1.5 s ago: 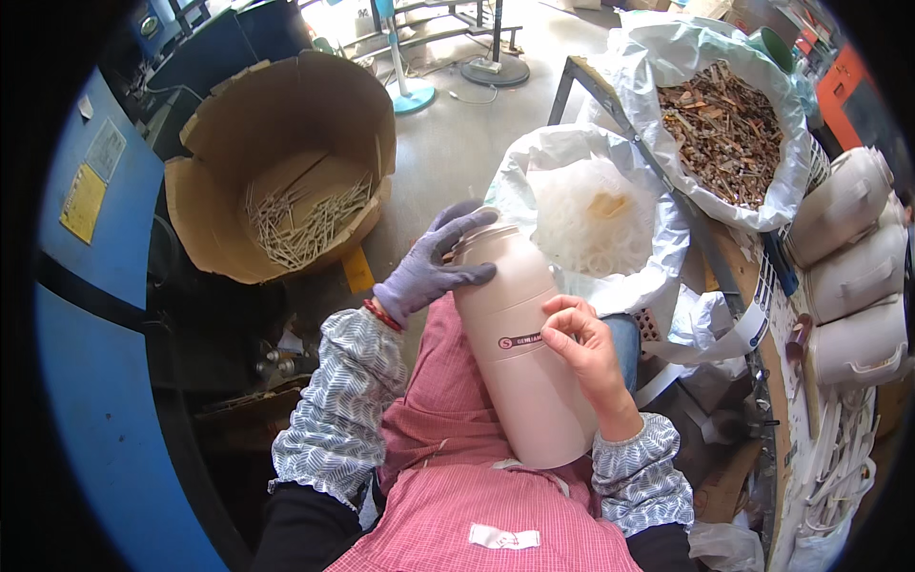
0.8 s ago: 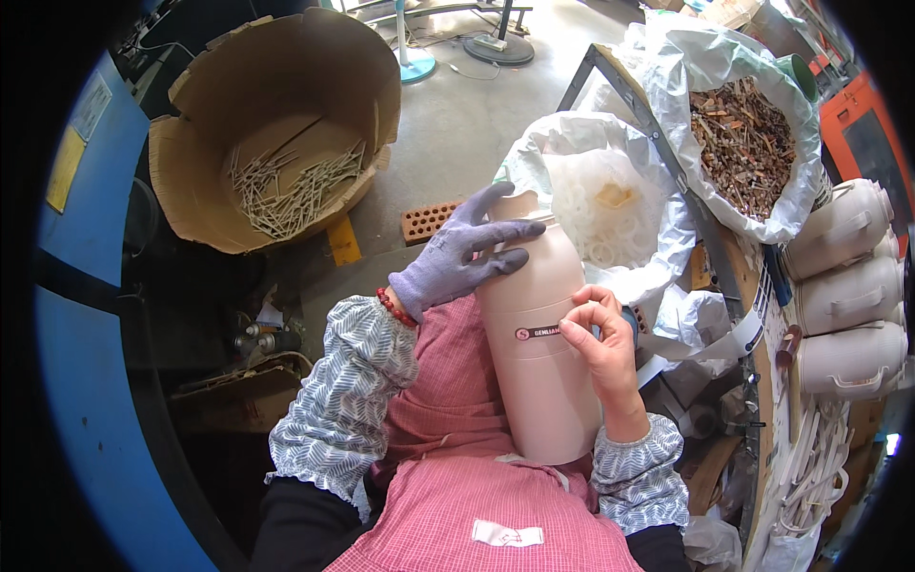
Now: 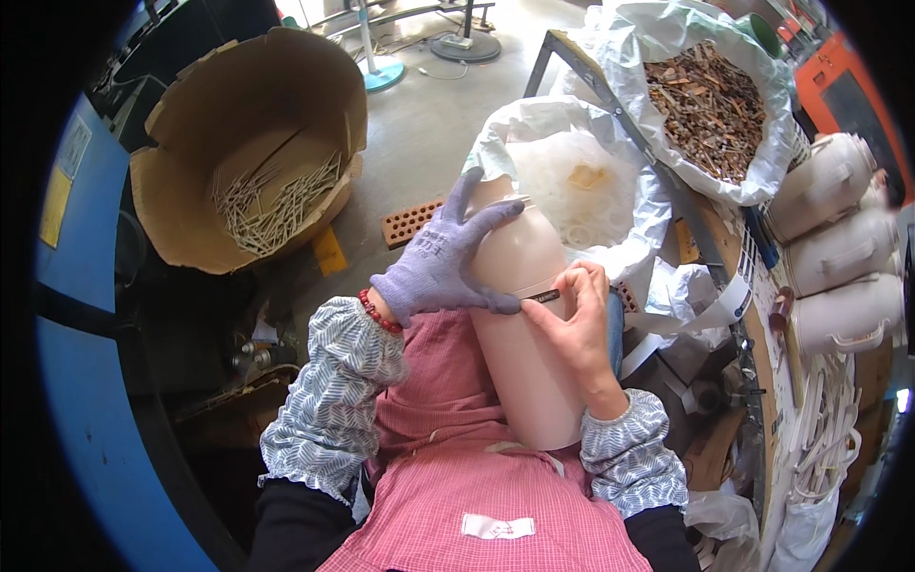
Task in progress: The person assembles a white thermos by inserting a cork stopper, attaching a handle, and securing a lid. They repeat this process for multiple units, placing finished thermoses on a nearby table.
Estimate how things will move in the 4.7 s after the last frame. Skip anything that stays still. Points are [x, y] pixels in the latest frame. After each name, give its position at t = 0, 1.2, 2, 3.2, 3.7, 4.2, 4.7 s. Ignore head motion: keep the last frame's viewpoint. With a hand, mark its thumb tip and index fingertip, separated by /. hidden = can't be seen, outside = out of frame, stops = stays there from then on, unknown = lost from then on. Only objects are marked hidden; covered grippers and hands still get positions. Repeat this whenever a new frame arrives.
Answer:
pale pink thermos body: [526, 323] [341, 198] [619, 266] [494, 379] [528, 362] [511, 368] [547, 394]
left hand: [509, 301]/[518, 204] [196, 175]/[189, 153] [669, 306]/[702, 228] [340, 300]/[338, 272] [491, 329]/[506, 282] [466, 326]/[482, 286] [540, 336]/[542, 313]
right hand: [531, 303]/[557, 293] [567, 228]/[570, 225] [727, 283]/[715, 245] [562, 231]/[558, 223] [564, 243]/[564, 239] [556, 249]/[558, 244] [555, 281]/[558, 265]

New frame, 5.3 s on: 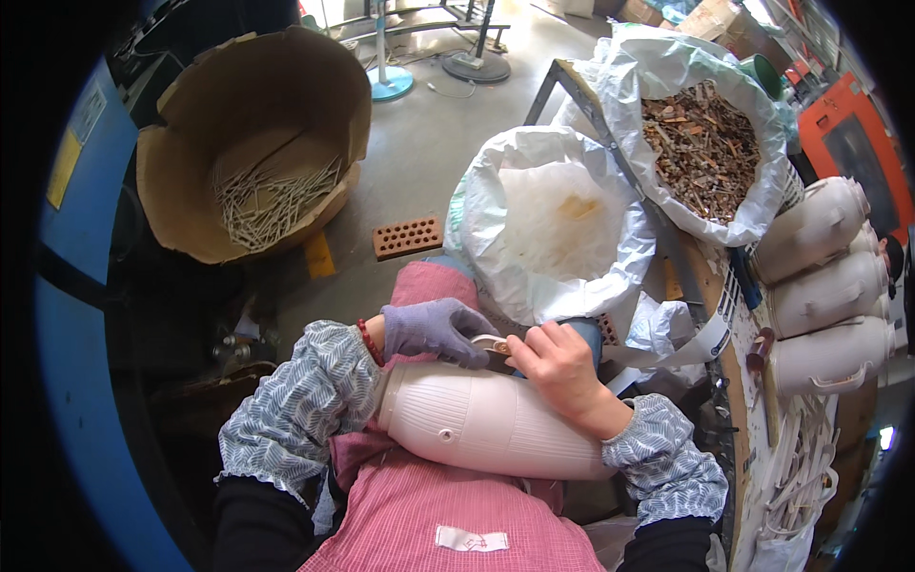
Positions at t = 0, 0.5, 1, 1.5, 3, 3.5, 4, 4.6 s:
pale pink thermos body: [493, 426] [504, 420] [500, 419] [512, 418] [488, 356] [490, 358] [498, 351] [499, 351]
copper handle insert: [499, 346] [500, 345] [501, 344] [525, 353] hidden hidden hidden hidden
copper handle insert: hidden hidden hidden hidden [506, 353] [484, 378] [485, 398] [483, 404]
left hand: [484, 365]/[497, 347] [500, 348]/[491, 351] [490, 358]/[498, 343] [508, 348]/[493, 350] [450, 407]/[487, 394] [449, 409]/[483, 392] [449, 414]/[469, 378] [448, 412]/[473, 375]
right hand: [515, 361]/[518, 344] [514, 354]/[517, 342] [516, 360]/[514, 336] [558, 309]/[563, 299] [499, 381]/[496, 343] [494, 389]/[493, 370] [499, 409]/[496, 397] [498, 424]/[496, 410]

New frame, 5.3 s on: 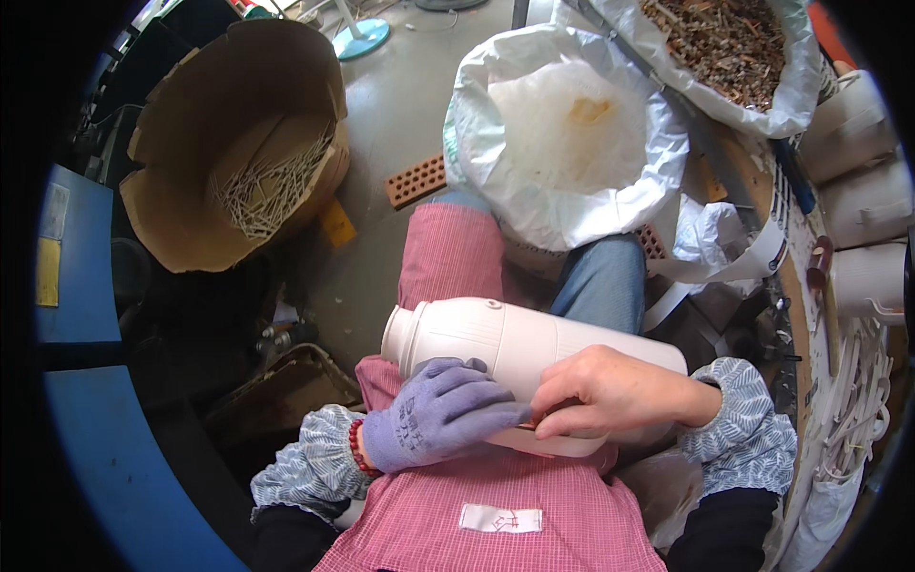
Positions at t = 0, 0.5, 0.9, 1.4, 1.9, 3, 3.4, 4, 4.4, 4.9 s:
pale pink thermos body: [532, 360] [531, 358] [536, 358] [542, 364] [535, 399] [587, 396] [579, 379] [659, 369] [746, 295] [736, 287]
copper handle insert: [528, 423] [528, 423] [530, 425] [532, 428] [559, 343] [568, 404] [570, 423] hidden hidden hidden
left hand: [488, 435]/[519, 407] [496, 441]/[508, 408] [498, 443]/[508, 407] [501, 440]/[514, 410] [528, 360]/[530, 320] [593, 352]/[594, 322] [525, 433]/[565, 402] [576, 354]/[612, 279] [707, 164]/[707, 162] [704, 146]/[697, 142]
right hand: [543, 433]/[534, 418] [548, 440]/[536, 421] [548, 441]/[539, 425] [552, 445]/[540, 426] [566, 362]/[561, 332] [602, 351]/[606, 334] [568, 449]/[585, 411] [702, 354]/[705, 331] [784, 254]/[781, 245] [810, 274]/[824, 261]

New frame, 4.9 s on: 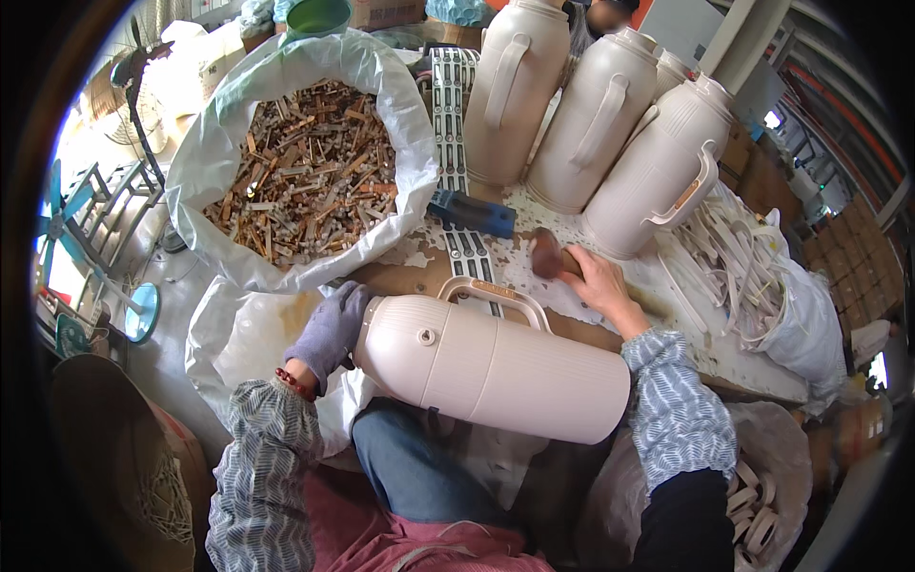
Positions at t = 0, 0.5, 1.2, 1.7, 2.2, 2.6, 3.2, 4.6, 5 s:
pale pink thermos body: [490, 369] [497, 368] [475, 473] [506, 570] [441, 472] [405, 444] [295, 514] outside outside
copper handle insert: [490, 289] [500, 290] hidden hidden [398, 386] [323, 366] [210, 435] hidden hidden
wooden-handled mallet: [586, 272] [568, 283] [579, 231] stops
round pale pink base cap: hidden hidden hidden hidden hidden [617, 409] [408, 434] hidden hidden
U-shaped pale pink carry handle: hidden hidden hidden hidden hidden hidden hidden [352, 430] [291, 400]
left hand: [366, 296]/[367, 287] [367, 295]/[368, 286] [338, 442]/[338, 419] [308, 538]/[290, 495] [266, 440]/[277, 426] [264, 471]/[263, 455] [205, 517]/[213, 503] [332, 546]/[315, 504] [296, 571]/[303, 551]
right hand: [562, 272]/[569, 244] [534, 286]/[545, 254] [502, 439]/[493, 401] [515, 510]/[516, 485] [657, 490]/[664, 483] [625, 458]/[636, 419] [420, 484]/[410, 438] [421, 490]/[478, 407] [400, 505]/[391, 420]

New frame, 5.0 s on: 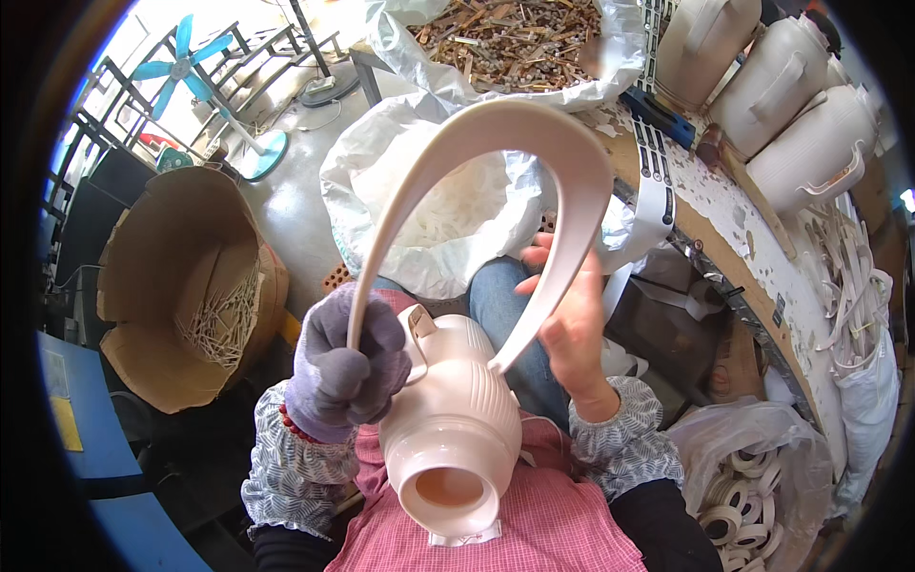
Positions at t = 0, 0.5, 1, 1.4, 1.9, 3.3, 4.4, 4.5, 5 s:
pale pink thermos body: [450, 418] [432, 421] [442, 443] [450, 439] [344, 449] hidden hidden hidden hidden
pale pink thermos body: hidden hidden hidden hidden hidden hidden [382, 547] [389, 545] [354, 555]
U-shaped pale pink carry handle: [500, 143] [413, 240] [388, 291] [400, 277] [182, 464] hidden hidden hidden hidden
sticker backing strip: [653, 197] [653, 197] [653, 197] [653, 197] [653, 197] [645, 192] [691, 179] [697, 181] [684, 195]
thin plastic sprue stick: hidden hidden hidden hidden hidden hidden [349, 518] [355, 504] [316, 513]
left hand: [385, 352]/[406, 332] [368, 381]/[370, 368] [399, 431]/[402, 411] [399, 404]/[404, 389] [259, 383]/[257, 369] [337, 352]/[342, 337] [400, 543]/[367, 549] [404, 538]/[369, 545] [355, 552]/[338, 554]
right hand: [548, 310]/[565, 228] [480, 350]/[459, 332] [493, 365]/[473, 347] [513, 351]/[482, 352] [379, 349]/[361, 309] [668, 194]/[664, 172] [707, 150]/[703, 137] [707, 152]/[702, 138] [697, 167]/[695, 157]

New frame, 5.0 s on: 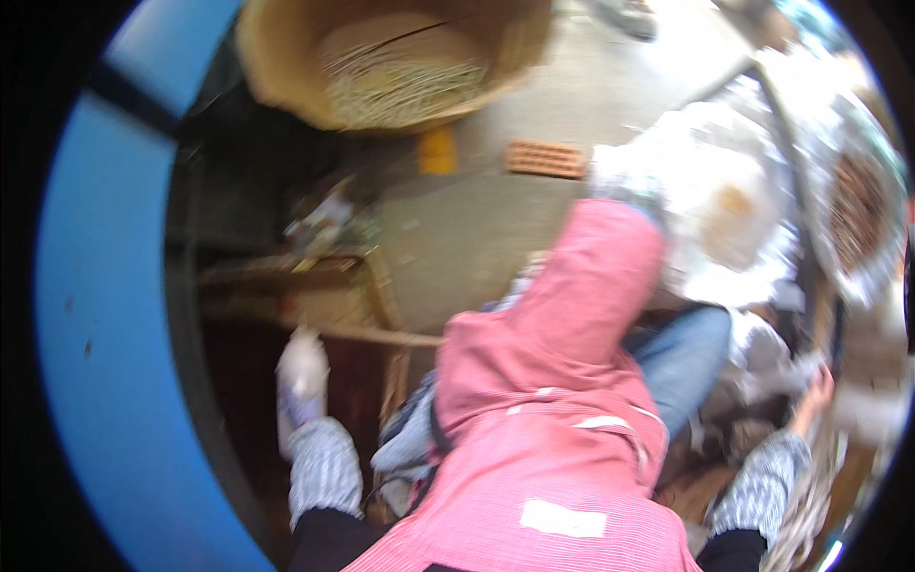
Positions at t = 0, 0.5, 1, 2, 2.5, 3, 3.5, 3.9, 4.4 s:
pale pink thermos body: [302, 386] [529, 191] [655, 285] [701, 307] [709, 312] [734, 337] [676, 197] [675, 119] [853, 272]
dark brand sticker: hidden hidden hidden [704, 293] [713, 298] [701, 357] hidden hidden hidden
sticker backing strip: [798, 375] [801, 364] [816, 370] stops
thin plastic sprue stick: [303, 317] outside [634, 121] hidden hidden hidden outside outside hidden
left hand: [306, 384]/[286, 373] [412, 177]/[419, 118] [637, 178]/[649, 167] [713, 247]/[732, 211] [703, 291]/[742, 227] [814, 258]/[793, 181] [651, 96]/[592, 51] outside [823, 271]/[877, 268]
right hand: [819, 370]/[822, 363] [810, 386]/[813, 385] [704, 317]/[742, 271] [721, 297]/[719, 292] [723, 301]/[722, 297] [748, 290]/[732, 282] [696, 213]/[693, 214] [691, 235]/[695, 234] [786, 313]/[776, 313]

